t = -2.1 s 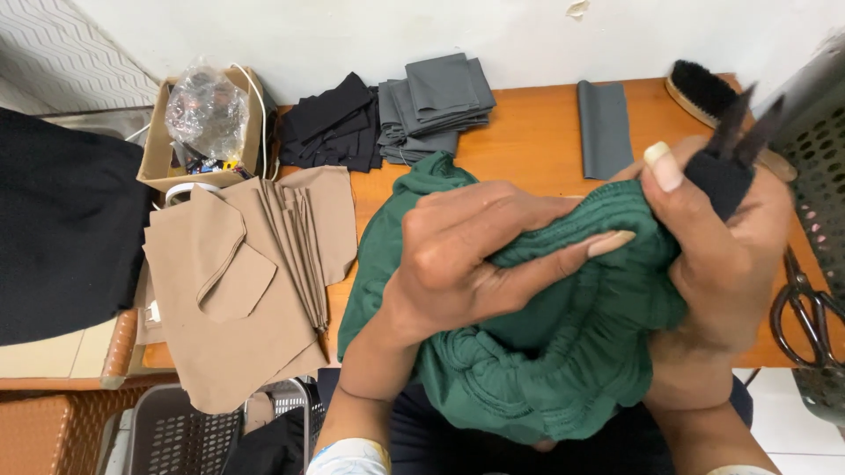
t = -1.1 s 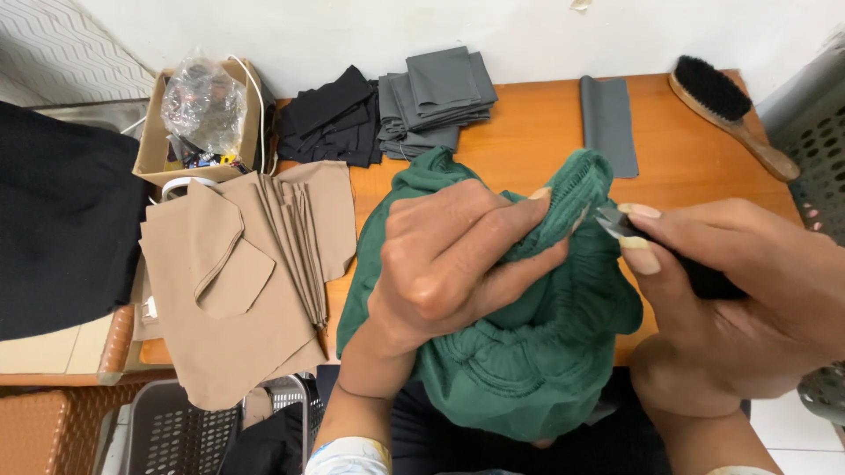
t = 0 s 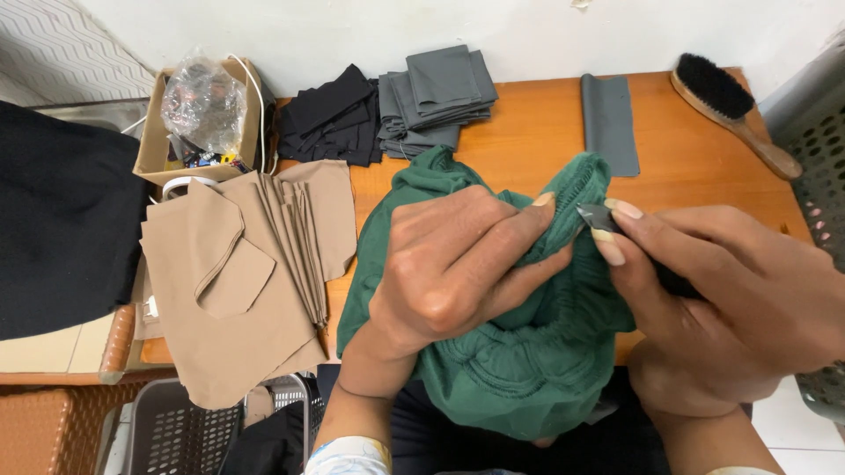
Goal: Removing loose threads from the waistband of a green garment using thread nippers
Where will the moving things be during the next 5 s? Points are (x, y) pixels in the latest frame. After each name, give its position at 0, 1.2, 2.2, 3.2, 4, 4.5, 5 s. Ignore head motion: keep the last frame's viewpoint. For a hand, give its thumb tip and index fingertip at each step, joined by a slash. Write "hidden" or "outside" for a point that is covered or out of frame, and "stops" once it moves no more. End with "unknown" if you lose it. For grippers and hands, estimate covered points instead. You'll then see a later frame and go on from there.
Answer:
black thread nippers: (640, 247) (644, 265) (639, 264) (666, 264) (648, 269) (636, 268) (691, 272)
left hand: (570, 236)/(542, 212) (570, 252)/(533, 232) (570, 249)/(534, 232) (576, 252)/(542, 227) (574, 268)/(539, 240) (575, 265)/(537, 239) (574, 259)/(536, 234)
right hand: (610, 244)/(625, 217) (632, 308)/(610, 277) (638, 304)/(607, 274) (641, 280)/(656, 228) (624, 300)/(627, 245) (647, 321)/(612, 279) (663, 260)/(682, 230)

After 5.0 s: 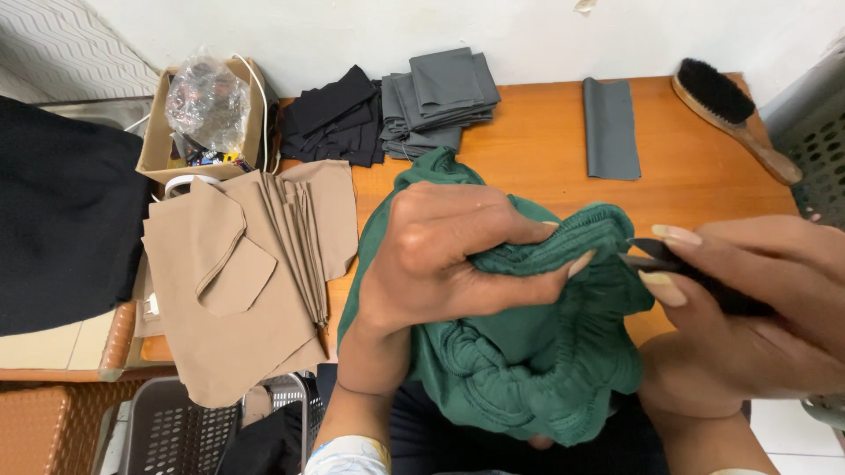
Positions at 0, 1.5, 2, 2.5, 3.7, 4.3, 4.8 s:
green garment with elastic waistband: (508, 323) (515, 325) (518, 323) (502, 323) (508, 320) (504, 322) (534, 324)
black thread nippers: (693, 274) (645, 249) (683, 241) (715, 263) (666, 257) (792, 231) (807, 242)
left hand: (578, 260)/(540, 236) (563, 284)/(555, 195) (578, 268)/(585, 212) (569, 255)/(562, 226) (563, 252)/(558, 222) (559, 256)/(552, 225) (549, 260)/(548, 222)
right hand: (666, 262)/(685, 233) (582, 211)/(599, 212) (622, 198)/(626, 194) (679, 198)/(672, 219) (580, 233)/(582, 220) (751, 137)/(743, 168) (675, 225)/(706, 176)

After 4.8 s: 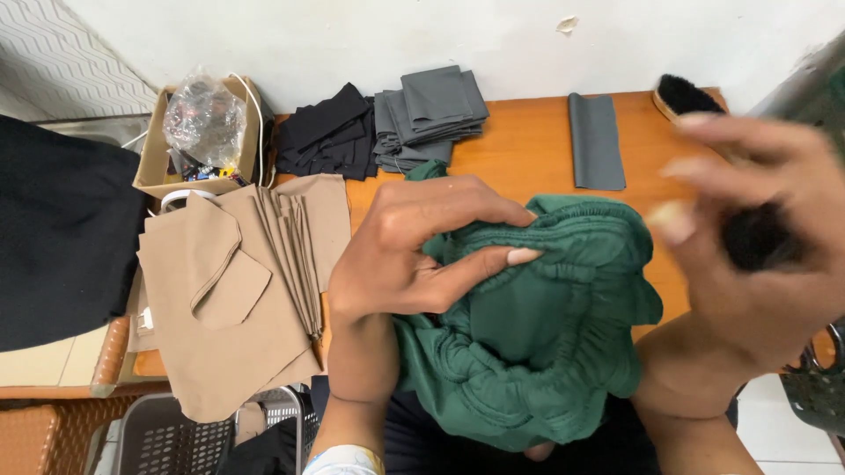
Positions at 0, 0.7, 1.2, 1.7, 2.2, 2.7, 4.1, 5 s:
black thread nippers: (759, 237) (680, 289) (698, 259) (694, 278) (676, 276) (681, 254) (672, 248) (698, 192)
left hand: (527, 258)/(525, 223) (513, 268)/(536, 241) (522, 271)/(537, 234) (515, 275)/(535, 238) (520, 254)/(540, 206) (542, 260)/(572, 230) (521, 260)/(551, 220) (584, 266)/(572, 190)
right hand: (644, 225)/(668, 179) (610, 295)/(593, 255) (622, 227)/(630, 220) (619, 281)/(604, 246) (592, 253)/(584, 239) (616, 209)/(623, 210) (606, 217)/(617, 219) (635, 182)/(615, 194)

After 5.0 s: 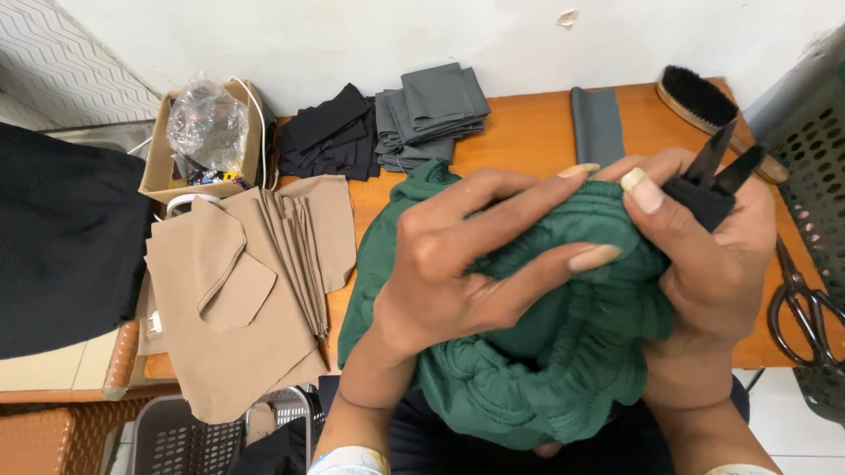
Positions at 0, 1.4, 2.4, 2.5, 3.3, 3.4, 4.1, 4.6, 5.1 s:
green garment with elastic waistband: (522, 330) (512, 315) (503, 315) stops
black thread nippers: (709, 187) (642, 232) (625, 230) (624, 230) (640, 230) (636, 231) (636, 232) (699, 270) (664, 253)
left hand: (591, 266)/(578, 189) (567, 237)/(539, 206) (561, 240)/(539, 211) (560, 240)/(538, 212) (558, 251)/(543, 216) (559, 247)/(544, 216) (559, 251)/(544, 218) (555, 252)/(547, 218) (560, 251)/(552, 219)
right hand: (643, 179)/(623, 191) (619, 250)/(605, 204) (592, 246)/(589, 206) (594, 246)/(588, 206) (605, 250)/(597, 209) (604, 254)/(597, 214) (604, 255)/(602, 208) (592, 254)/(617, 217) (579, 229)/(591, 221)

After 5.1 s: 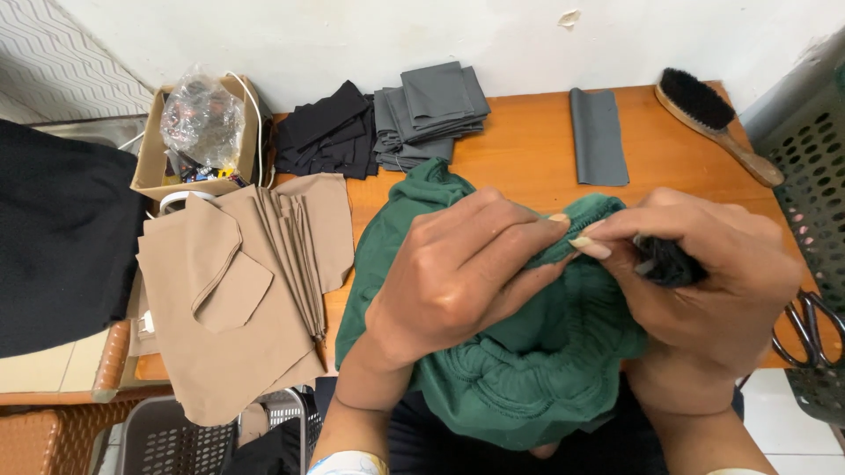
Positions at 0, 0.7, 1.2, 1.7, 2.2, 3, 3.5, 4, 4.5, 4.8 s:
green garment with elastic waistband: (508, 326) (513, 326) (520, 313) (511, 292) (505, 287) (503, 288) (506, 283) (507, 293) (516, 312) (526, 303)
black thread nippers: (668, 261) (796, 185) (791, 206) (713, 258) (776, 208) (768, 231) (777, 203) (682, 196) (695, 221) (751, 203)
left hand: (565, 258)/(557, 226) (558, 259)/(550, 220) (532, 210)/(507, 179) (510, 170)/(479, 146) (487, 151)/(454, 133) (483, 148)/(449, 132) (486, 141)/(451, 123) (547, 180)/(513, 131) (558, 227)/(536, 172) (525, 196)/(531, 148)
right hand: (583, 235)/(594, 228) (737, 135)/(726, 154) (709, 204)/(705, 212) (607, 238)/(628, 215) (692, 159)/(698, 225) (680, 161)/(697, 187) (665, 166)/(700, 136) (592, 188)/(623, 125) (627, 208)/(628, 183) (682, 177)/(675, 173)

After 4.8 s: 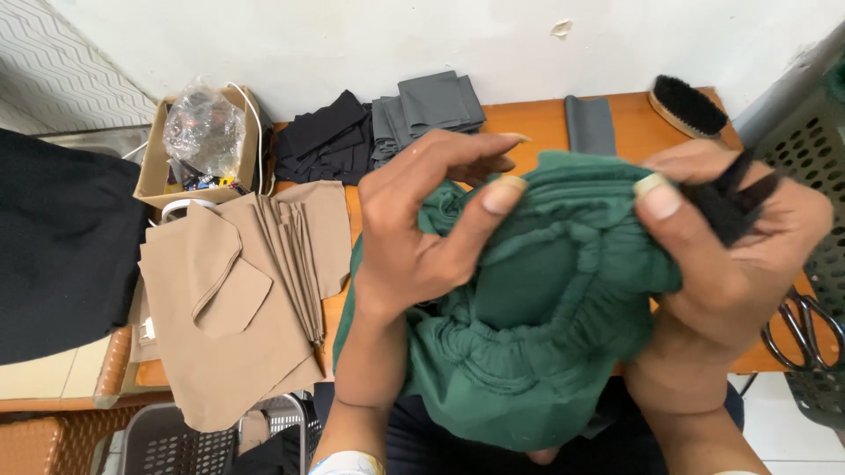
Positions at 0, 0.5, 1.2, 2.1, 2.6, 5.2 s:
green garment with elastic waistband: (515, 301) (553, 273) (520, 275) (518, 317) (509, 303) (505, 311)
black thread nippers: (730, 202) (813, 169) (728, 236) (740, 239) (690, 213) (657, 286)
left hand: (509, 196)/(517, 150) (522, 227)/(486, 214) (450, 115)/(443, 102) (532, 223)/(584, 220) (529, 219)/(509, 202) (543, 263)/(527, 201)
right hand: (664, 178)/(659, 174) (795, 122)/(715, 102) (671, 225)/(676, 206) (665, 208)/(669, 205) (623, 184)/(647, 157) (634, 275)/(573, 239)

